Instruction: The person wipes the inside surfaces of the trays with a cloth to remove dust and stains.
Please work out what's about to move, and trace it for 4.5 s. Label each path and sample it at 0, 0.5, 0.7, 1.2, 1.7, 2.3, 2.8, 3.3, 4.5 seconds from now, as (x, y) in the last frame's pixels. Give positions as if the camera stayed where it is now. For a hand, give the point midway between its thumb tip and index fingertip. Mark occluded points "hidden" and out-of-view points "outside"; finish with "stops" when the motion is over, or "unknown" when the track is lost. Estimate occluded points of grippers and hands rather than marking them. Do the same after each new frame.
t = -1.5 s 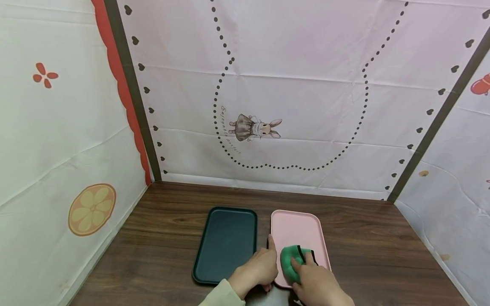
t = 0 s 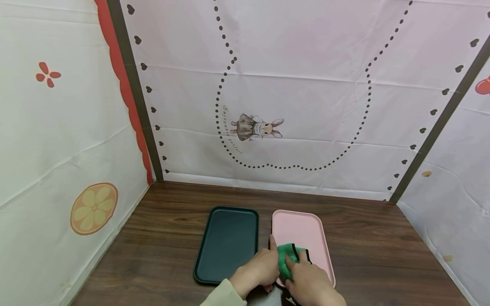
green cleaning cloth: (290, 259) (290, 258) (289, 255) (288, 253) (287, 249) (287, 245) (287, 241) (286, 237) (286, 228)
right hand: (274, 268) (274, 265) (275, 263) (275, 258) (276, 254) (276, 249) (276, 245) (276, 241) (275, 231)

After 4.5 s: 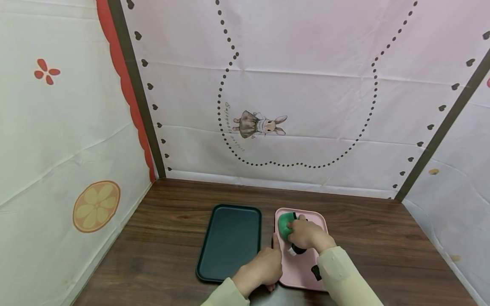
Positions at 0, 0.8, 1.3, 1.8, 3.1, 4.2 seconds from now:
green cleaning cloth: (289, 227) (290, 223) (290, 222) (289, 221) (295, 222) (303, 223)
right hand: (278, 230) (278, 225) (278, 224) (278, 223) (285, 224) (293, 224)

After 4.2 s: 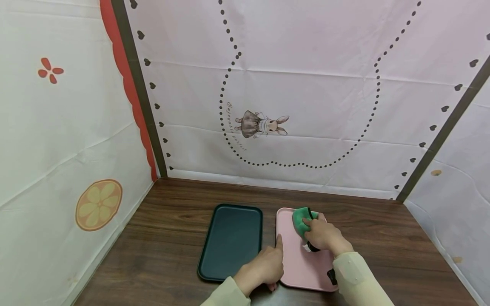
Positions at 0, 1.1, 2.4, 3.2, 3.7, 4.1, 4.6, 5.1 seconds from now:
green cleaning cloth: (305, 223) (308, 225) (309, 228) (310, 233) (311, 236) (311, 239) (312, 242) (312, 246)
right hand: (294, 224) (296, 228) (296, 231) (297, 236) (298, 240) (298, 243) (298, 246) (299, 251)

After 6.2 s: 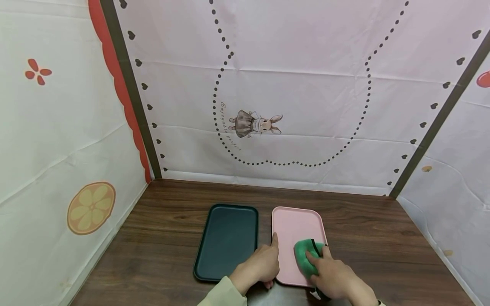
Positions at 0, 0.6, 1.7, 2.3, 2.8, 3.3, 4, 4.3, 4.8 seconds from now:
green cleaning cloth: (309, 256) (310, 262) (302, 260) (295, 260) (291, 259) (291, 258) (292, 257) (294, 254) (299, 246)
right hand: (295, 264) (296, 270) (288, 267) (281, 267) (277, 267) (276, 266) (281, 264) (284, 259) (287, 251)

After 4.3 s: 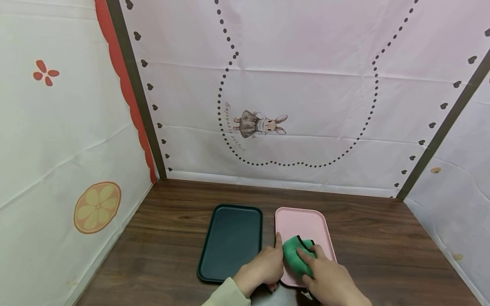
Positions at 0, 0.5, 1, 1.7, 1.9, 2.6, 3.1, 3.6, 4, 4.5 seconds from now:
green cleaning cloth: (299, 256) (303, 248) (308, 240) (317, 235) (321, 232) (337, 226) (344, 224) (344, 222) (344, 224) (344, 226)
right hand: (289, 260) (292, 252) (297, 244) (306, 238) (309, 236) (326, 229) (332, 225) (333, 222) (331, 224) (329, 226)

